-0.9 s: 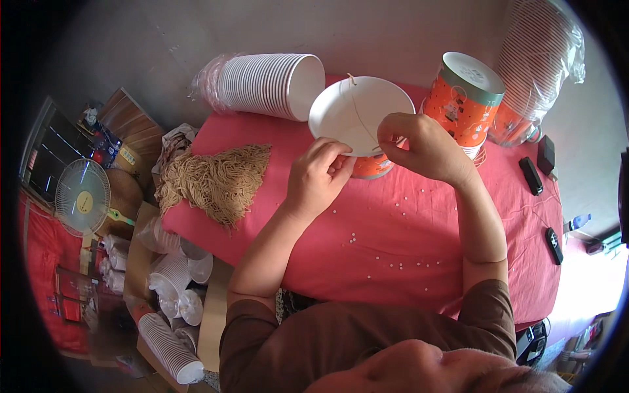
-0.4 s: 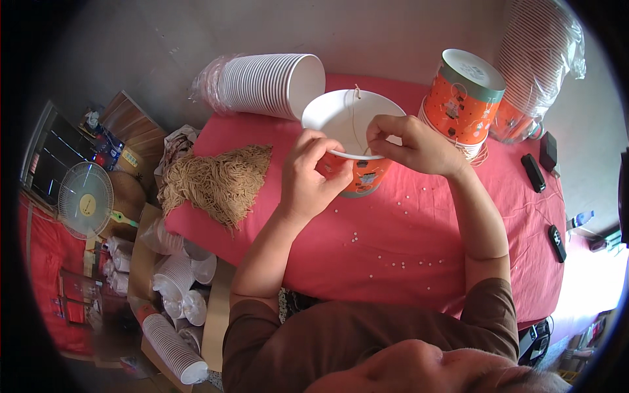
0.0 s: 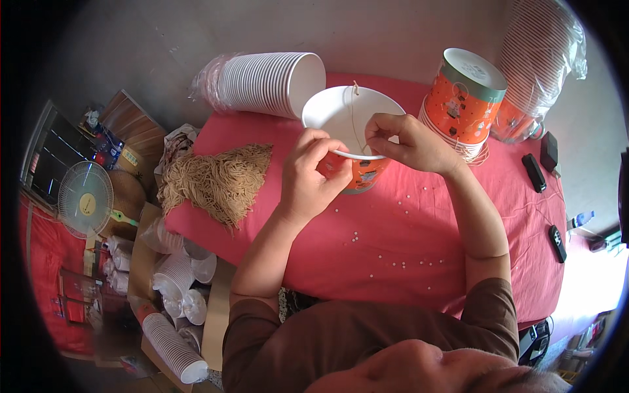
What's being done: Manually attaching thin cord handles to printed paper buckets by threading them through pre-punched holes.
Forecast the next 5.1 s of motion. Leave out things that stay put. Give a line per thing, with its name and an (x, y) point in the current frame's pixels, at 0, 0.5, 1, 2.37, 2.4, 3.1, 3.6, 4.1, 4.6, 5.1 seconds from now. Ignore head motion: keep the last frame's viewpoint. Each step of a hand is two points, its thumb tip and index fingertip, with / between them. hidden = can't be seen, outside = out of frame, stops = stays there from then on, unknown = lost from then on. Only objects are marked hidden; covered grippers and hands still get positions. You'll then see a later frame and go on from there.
orange printed paper bucket with white interior: (354, 133) (353, 129) (346, 129) (361, 114) (363, 112) (377, 104) (378, 104) (380, 117) (378, 131) (376, 131)
thin tan cord handle: (353, 121) (352, 119) (342, 120) (359, 106) (360, 103) (390, 92) (393, 94) (387, 106) (383, 113) (380, 112)
left hand: (344, 163)/(340, 152) (345, 165)/(339, 155) (343, 173)/(344, 166) (343, 164)/(343, 154) (343, 164)/(345, 155) (344, 167)/(355, 160) (349, 167)/(356, 160) (347, 160)/(354, 147) (256, 205)/(241, 201) outside
right hand: (373, 145)/(373, 143) (371, 146)/(371, 143) (363, 143)/(363, 137) (374, 146)/(374, 142) (375, 147)/(376, 143) (377, 159)/(383, 154) (372, 165)/(374, 157) (373, 171)/(369, 160) (368, 165)/(369, 157) (362, 162)/(371, 157)

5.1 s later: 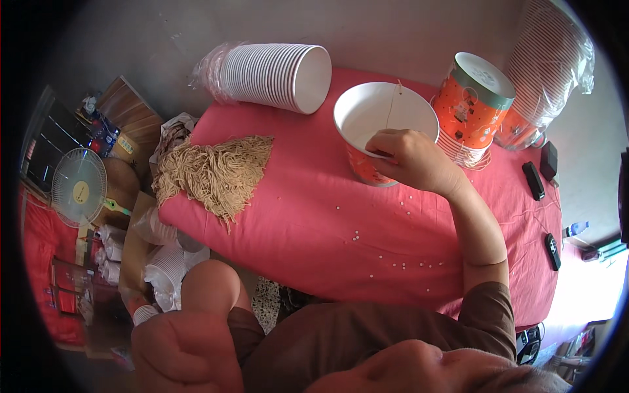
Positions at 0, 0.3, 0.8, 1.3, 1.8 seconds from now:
left hand: outside outside outside (244, 288)/(250, 281) (355, 164)/(352, 159)

